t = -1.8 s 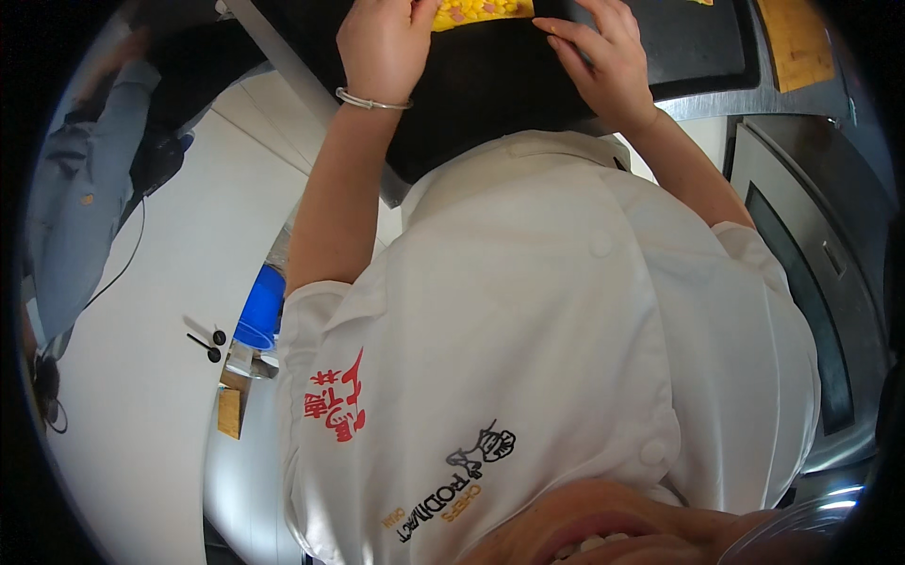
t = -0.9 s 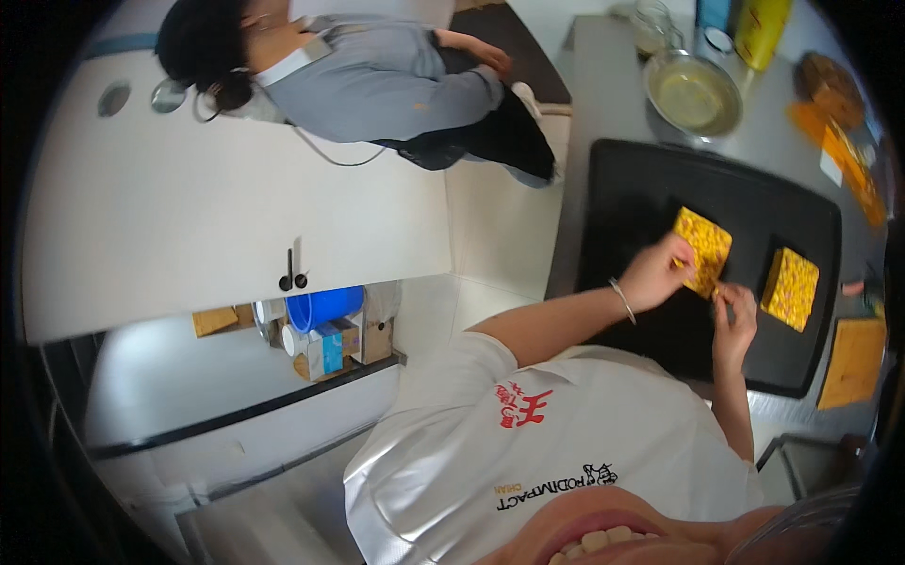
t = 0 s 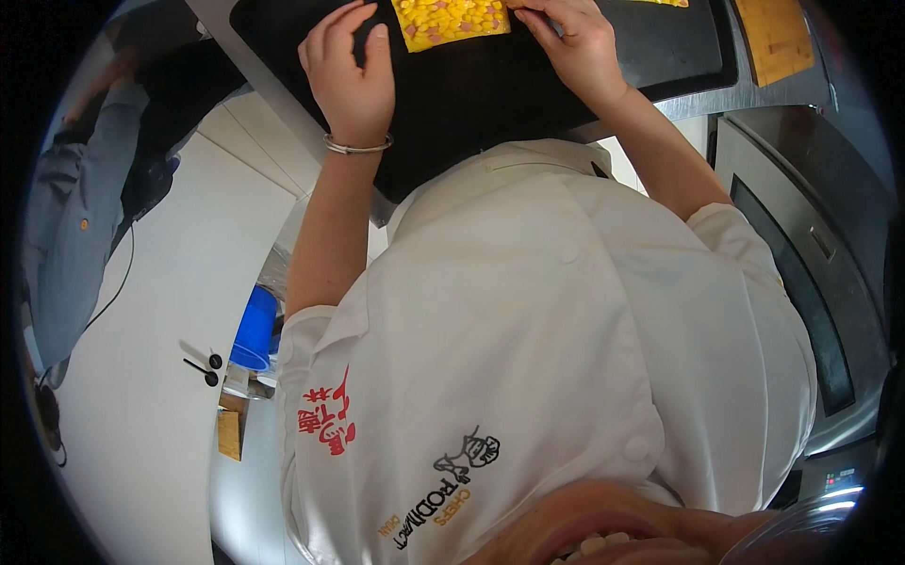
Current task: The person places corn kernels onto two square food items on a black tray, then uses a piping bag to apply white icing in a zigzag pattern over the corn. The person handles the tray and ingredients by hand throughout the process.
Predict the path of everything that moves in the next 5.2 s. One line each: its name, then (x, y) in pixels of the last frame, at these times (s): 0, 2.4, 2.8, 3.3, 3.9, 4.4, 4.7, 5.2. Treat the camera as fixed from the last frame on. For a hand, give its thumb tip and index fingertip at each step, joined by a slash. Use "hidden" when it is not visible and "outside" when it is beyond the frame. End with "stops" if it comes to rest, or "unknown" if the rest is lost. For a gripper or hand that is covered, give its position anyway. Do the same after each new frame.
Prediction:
left hand: (390, 29)/(377, 10) (431, 28)/outside (401, 48)/(360, 8) (381, 150)/(364, 149) (252, 277)/(252, 284) (269, 251)/(238, 234) (314, 209)/(277, 181) (379, 88)/(316, 73)
right hand: (517, 15)/(513, 1) (456, 18)/outside outside outside (311, 153)/(276, 155) (374, 181)/(339, 186) (479, 147)/(463, 135) (681, 88)/(698, 72)

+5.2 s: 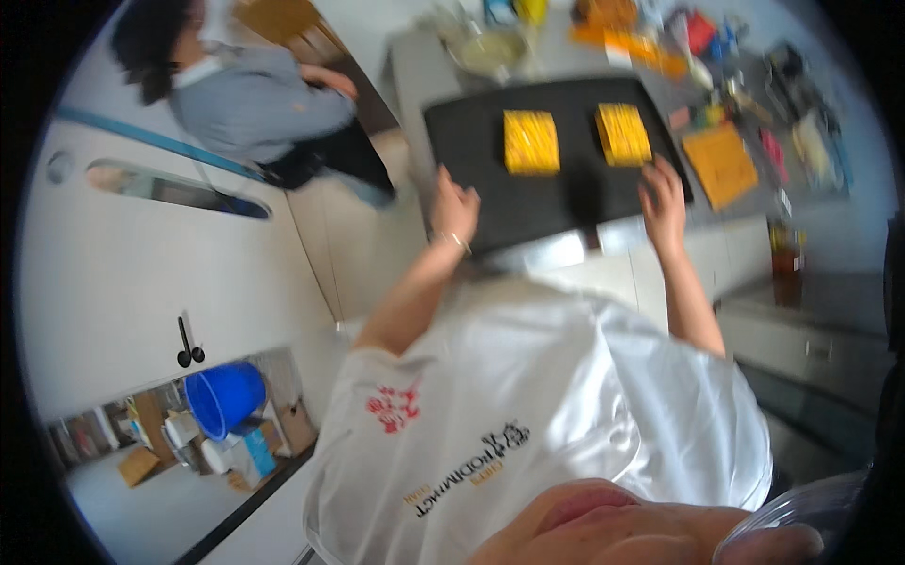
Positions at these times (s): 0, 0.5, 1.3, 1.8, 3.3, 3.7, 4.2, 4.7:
left hand: (474, 196)/(444, 171) (444, 220)/(423, 187) (518, 167)/(513, 139) (504, 153)/(492, 125) (519, 170)/(516, 142) (527, 159)/(527, 135) (523, 159)/(521, 129) (504, 153)/(500, 119)
right hand: (644, 190)/(647, 171) (622, 212)/(624, 194) (528, 133)/(527, 126) (522, 130)/(525, 126) (541, 154)/(545, 130) (544, 151)/(545, 129) (545, 152)/(547, 129) (533, 155)/(533, 128)

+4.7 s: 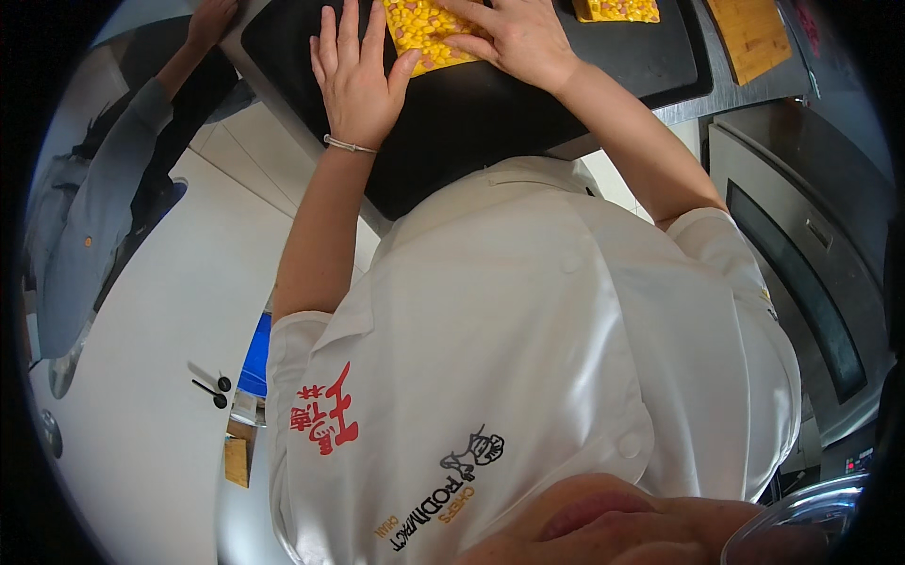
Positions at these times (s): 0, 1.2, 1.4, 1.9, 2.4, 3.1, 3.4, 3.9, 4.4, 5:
left hand: (407, 54)/(378, 1) (431, 63)/(409, 28) (411, 60)/(382, 18) (390, 53)/(364, 21) (383, 56)/(361, 26) (459, 86)/(432, 31) (471, 87)/(453, 31) (466, 75)/(451, 25) (457, 84)/(439, 40) (459, 68)/(442, 27)
right hand: (460, 39)/outside (446, 60)/(443, 25) (434, 57)/(429, 17) (433, 25)/(434, 11) (422, 13)/(420, 2) (567, 133)/(572, 124) (543, 127)/(546, 103) (517, 74)/(515, 53) (487, 86)/(477, 49) (486, 54)/(479, 16)

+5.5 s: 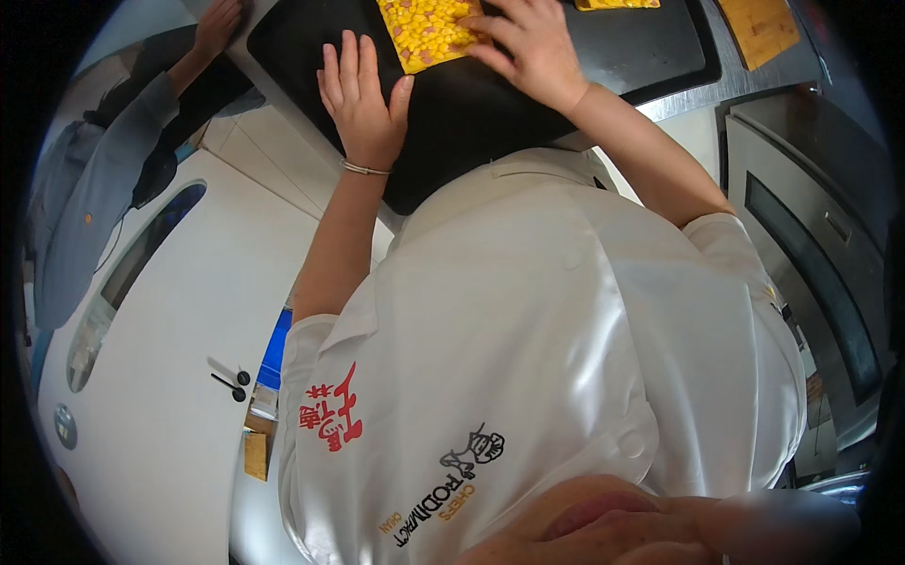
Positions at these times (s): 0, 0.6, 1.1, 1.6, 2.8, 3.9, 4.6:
left hand: (408, 74)/(370, 37) (410, 72)/(376, 37) (441, 72)/(408, 31) (418, 53)/outside (498, 31)/outside (366, 243)/(320, 234) (493, 245)/(479, 222)
right hand: (478, 44)/(478, 16) (468, 17)/(473, 13) (546, 47)/(541, 46) (581, 108)/(572, 116) (571, 103)/(569, 109) (492, 177)/(505, 176) (604, 218)/(607, 210)

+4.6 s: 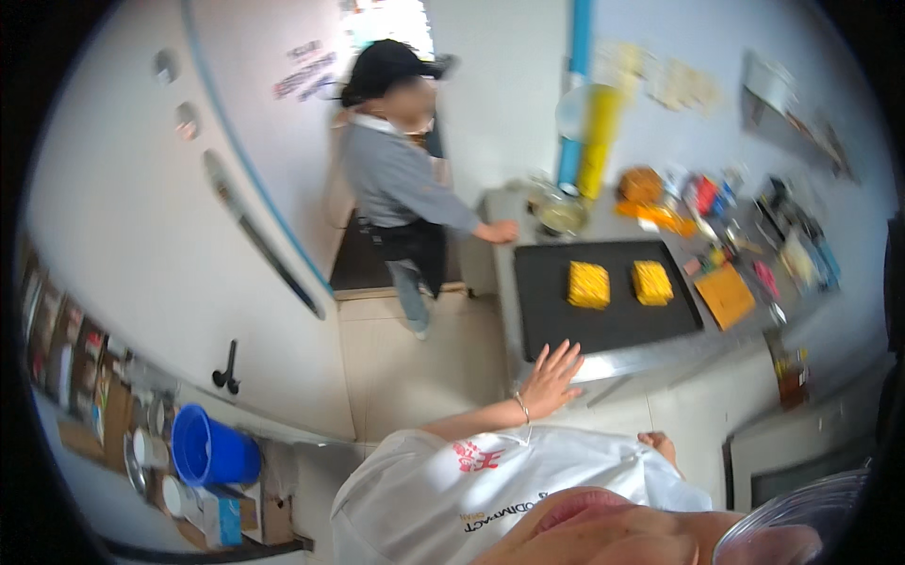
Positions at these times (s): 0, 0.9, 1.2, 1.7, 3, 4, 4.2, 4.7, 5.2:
clear piping bag with white icing: hidden hidden hidden hidden (793, 237) (760, 295) (738, 356) (706, 347) (620, 271)
left hand: (578, 392)/(581, 358) (743, 379)/(749, 365) (758, 319)/(762, 304) (757, 276)/(755, 263) (768, 261)/(766, 249) (763, 314)/(749, 306) (757, 340)/(753, 333) (728, 316)/(725, 303) (620, 355)/(613, 341)
right hand: (639, 437)/(639, 440) (716, 477)/(720, 478) (770, 392)/(773, 389) (757, 276)/(755, 268) (799, 231)/(798, 232) (764, 306)/(754, 308) (726, 388)/(723, 384) (680, 375)/(674, 383) (606, 245)/(618, 261)

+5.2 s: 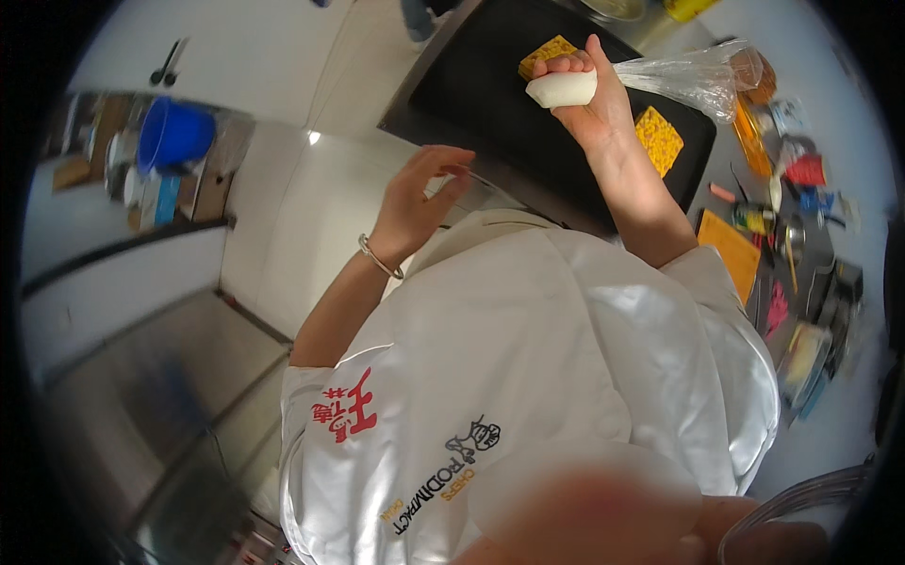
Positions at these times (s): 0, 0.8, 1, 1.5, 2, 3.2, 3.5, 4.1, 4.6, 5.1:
clear piping bag with white icing: (585, 85) (562, 131) (580, 111) (587, 97) (564, 93) (671, 39) (621, 56) (600, 53) (601, 57) (590, 57)
left hand: (465, 180)/(469, 155) (484, 111)/(486, 89) (499, 93)/(499, 78) (512, 63)/(504, 73) (501, 73)/(486, 77) (463, 3)/(456, 12) stops
right hand: (593, 40)/(586, 68) (619, 100)/(588, 126) (635, 96)/(606, 117) (676, 120)/(612, 114) (631, 85)/(592, 103) (715, 33)/(682, 24) (666, 49)/(632, 53) (630, 43)/(593, 54) (636, 48)/(598, 60) (632, 54)/(590, 62)

